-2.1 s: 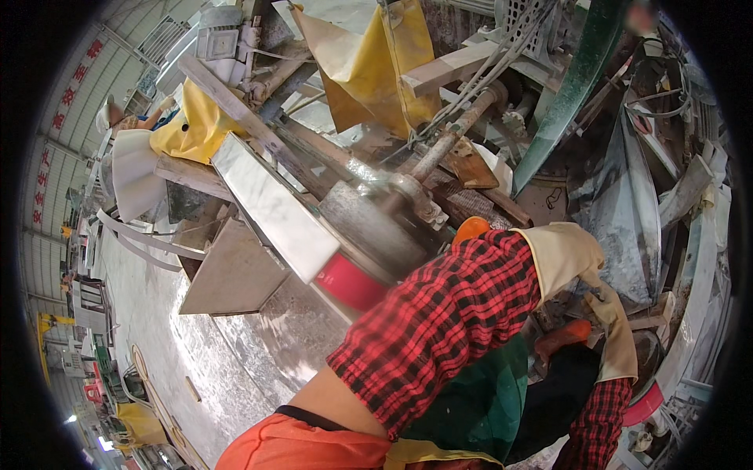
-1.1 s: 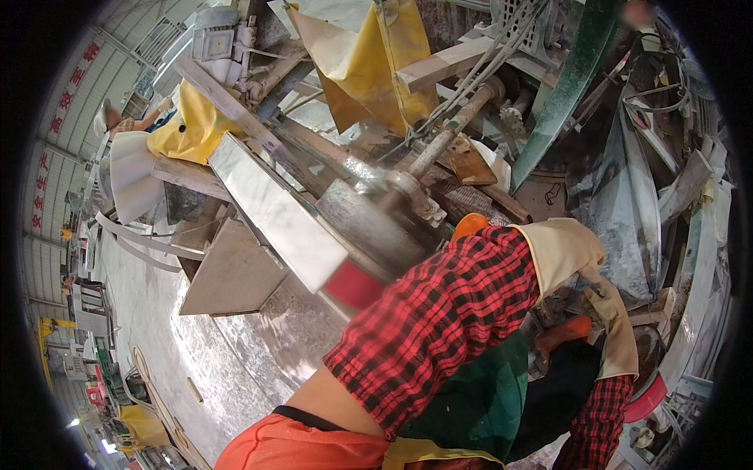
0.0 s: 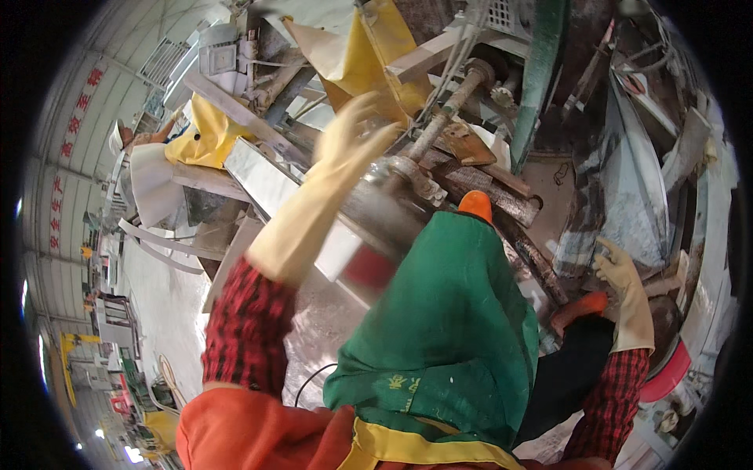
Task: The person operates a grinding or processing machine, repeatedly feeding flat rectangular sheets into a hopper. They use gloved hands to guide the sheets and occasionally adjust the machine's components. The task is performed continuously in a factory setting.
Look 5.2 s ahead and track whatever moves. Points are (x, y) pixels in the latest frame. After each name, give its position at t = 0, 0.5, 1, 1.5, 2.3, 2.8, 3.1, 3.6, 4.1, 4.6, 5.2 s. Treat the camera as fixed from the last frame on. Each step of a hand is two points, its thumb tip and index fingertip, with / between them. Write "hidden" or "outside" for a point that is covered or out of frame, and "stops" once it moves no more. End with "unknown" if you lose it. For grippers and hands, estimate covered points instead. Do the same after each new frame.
white marble tile: (337, 249) (323, 229) (319, 237) (388, 112) (624, 209) (628, 183) (647, 216) (658, 222) (693, 330) (682, 338) (699, 328)
left hand: (397, 127)/(376, 98) (322, 234)/(313, 236) (293, 229)/(298, 215) (349, 130)/(350, 103) (611, 186)/(608, 187) (597, 156)/(592, 156) (618, 187)/(610, 173) (612, 196)/(605, 179) (590, 214)/(591, 193) (592, 225)/(593, 203) (566, 129)/(548, 114)
right hand: (596, 257)/(597, 239) (593, 257)/(593, 238) (584, 251)/(588, 233) (582, 246)/(587, 224) (644, 202)/(648, 190) (607, 233)/(606, 205) (628, 236)/(620, 198) (641, 234)/(636, 202) (683, 328)/(694, 331) (662, 340)/(672, 334) (596, 237)/(599, 216)

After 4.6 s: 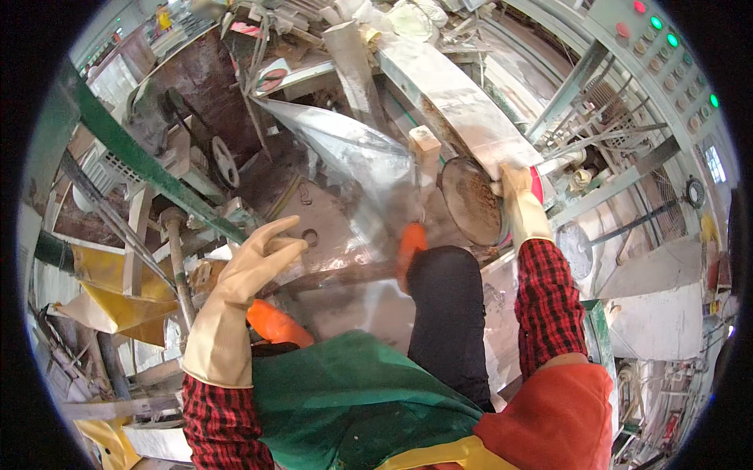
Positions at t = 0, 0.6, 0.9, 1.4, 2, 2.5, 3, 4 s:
white marble tile: (507, 156) (495, 142) stops
white marble tile: (173, 445) (173, 445) (173, 445) (171, 464) (148, 345) (321, 222) (305, 203) (291, 199)
left hand: (299, 248)/(295, 223) (211, 224)/(209, 216) (194, 404)/(169, 413) (195, 419)/(182, 430) (198, 304)/(180, 271) (335, 213)/(299, 170) (283, 197)/(299, 204) (285, 206)/(291, 205)
right hand: (498, 179)/(500, 164) (341, 225)/(328, 208) (352, 222)/(338, 210) (347, 233)/(335, 220) (331, 235)/(322, 224) (345, 199)/(334, 183) (331, 172)/(340, 145) (330, 208)/(313, 188)

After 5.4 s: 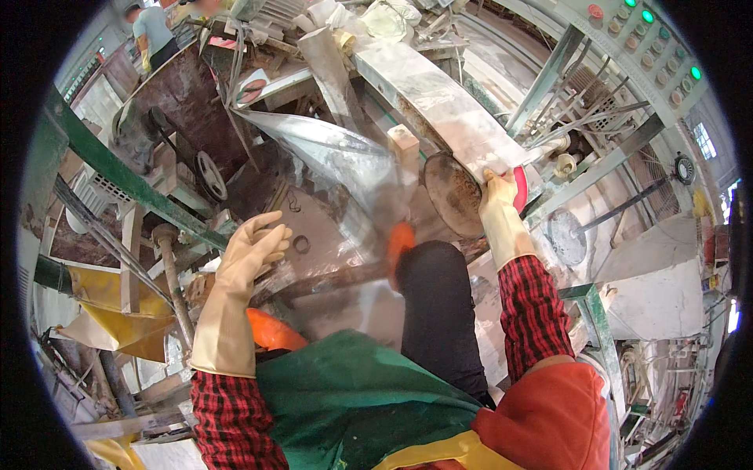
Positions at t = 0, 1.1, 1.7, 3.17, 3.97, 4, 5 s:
white marble tile: (180, 457) (180, 457) (192, 450) hidden hidden hidden (328, 223)
left hand: (281, 227)/(278, 216) (133, 246)/(146, 226) (207, 435)/(186, 431) (347, 237)/(330, 200) (376, 296)/(354, 266) (393, 303)/(363, 260) (263, 262)/(257, 249)
right hand: (484, 171)/(499, 156) (399, 137)/(396, 126) (330, 221)/(317, 208) (334, 208)/(322, 196) (343, 178)/(334, 172) (339, 178)/(330, 172) (340, 193)/(335, 185)

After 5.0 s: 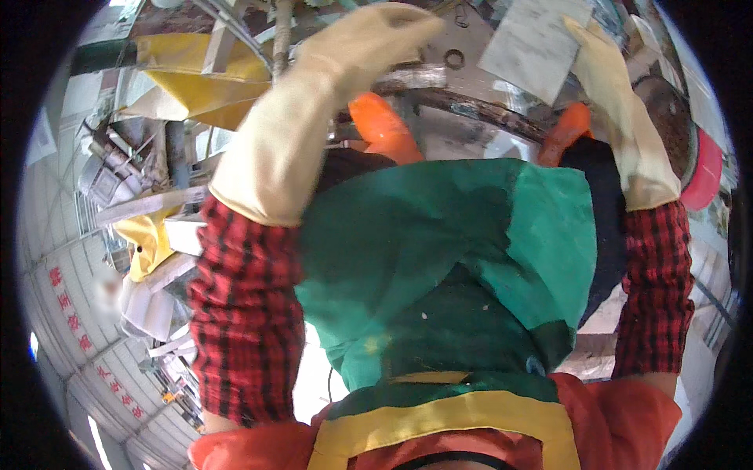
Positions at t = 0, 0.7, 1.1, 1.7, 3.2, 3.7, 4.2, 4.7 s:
white marble tile: (535, 45) (546, 43) (536, 30) (538, 5) outside (580, 4) (593, 22) (602, 38)
white marble tile: (185, 235) (185, 235) (185, 235) (185, 235) (185, 235) (185, 235) (185, 235) (204, 261)
left hand: (443, 29)/(430, 17) (553, 101)/(530, 96) outside/(476, 5) outside/(508, 13) (165, 62)/(194, 46) (170, 395)/(155, 375) (203, 361)/(189, 347) (238, 219)/(215, 235)
right hand: (562, 26)/(555, 15) (586, 24)/(578, 17) (564, 25)/(554, 14) outside (586, 13)/(568, 8) (595, 47)/(604, 36) unknown

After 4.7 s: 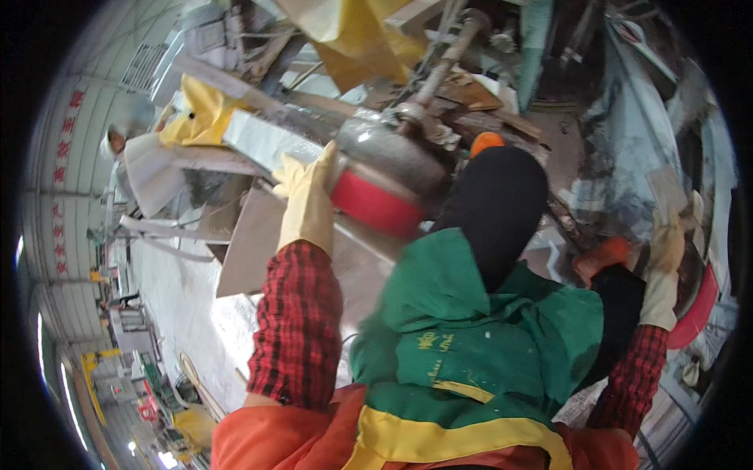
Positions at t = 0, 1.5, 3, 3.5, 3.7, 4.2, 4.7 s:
white marble tile: (667, 194) (712, 266) (713, 279) (730, 269) stops
white marble tile: (306, 162) (490, 77) (524, 87) (594, 86) (592, 96) (711, 286) (696, 303)
left hand: (332, 157)/(290, 156) (491, 89)/(492, 61) (541, 90)/(525, 74) (588, 122)/(603, 70) (583, 118)/(590, 64) (306, 150)/(283, 133) (302, 151)/(282, 138)
right hand: (665, 211)/(667, 203) (708, 292)/(707, 285) (695, 282)/(697, 288) (605, 105)/(610, 94) (601, 110)/(613, 99) (707, 297)/(715, 302) (690, 316)/(698, 318)

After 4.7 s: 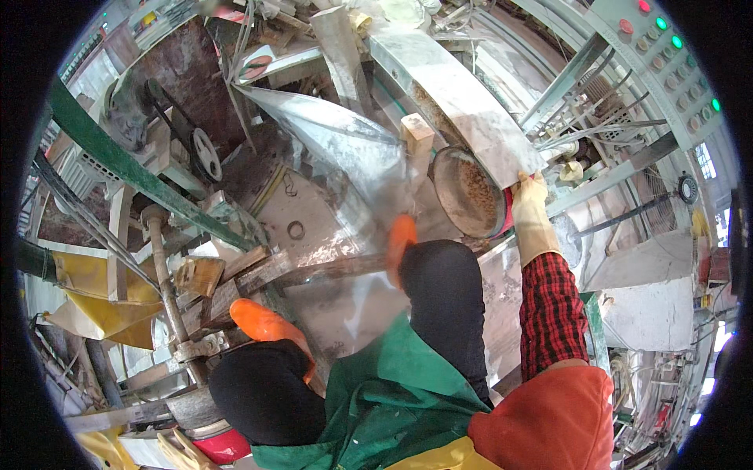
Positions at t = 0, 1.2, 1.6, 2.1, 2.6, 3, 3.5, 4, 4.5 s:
white marble tile: (165, 452) (165, 452) (165, 452) (165, 452) (182, 464) (179, 464) (187, 443) (165, 432) (180, 456)
left hand: (175, 432)/(158, 433) (186, 428)/(171, 434) (190, 430)/(173, 435) (194, 429)/(178, 432) (212, 414)/(197, 410) (198, 459)/(189, 419) (233, 398)/(218, 386) (228, 436)/(216, 429) (181, 445)/(183, 428)
right hand: (518, 171)/(527, 160) (377, 206)/(373, 195) (389, 213)/(376, 203) (375, 209)/(366, 200) (170, 426)/(150, 400) (213, 460)/(174, 435) (203, 432)/(185, 407) (178, 386)/(180, 383) (181, 443)/(170, 434)

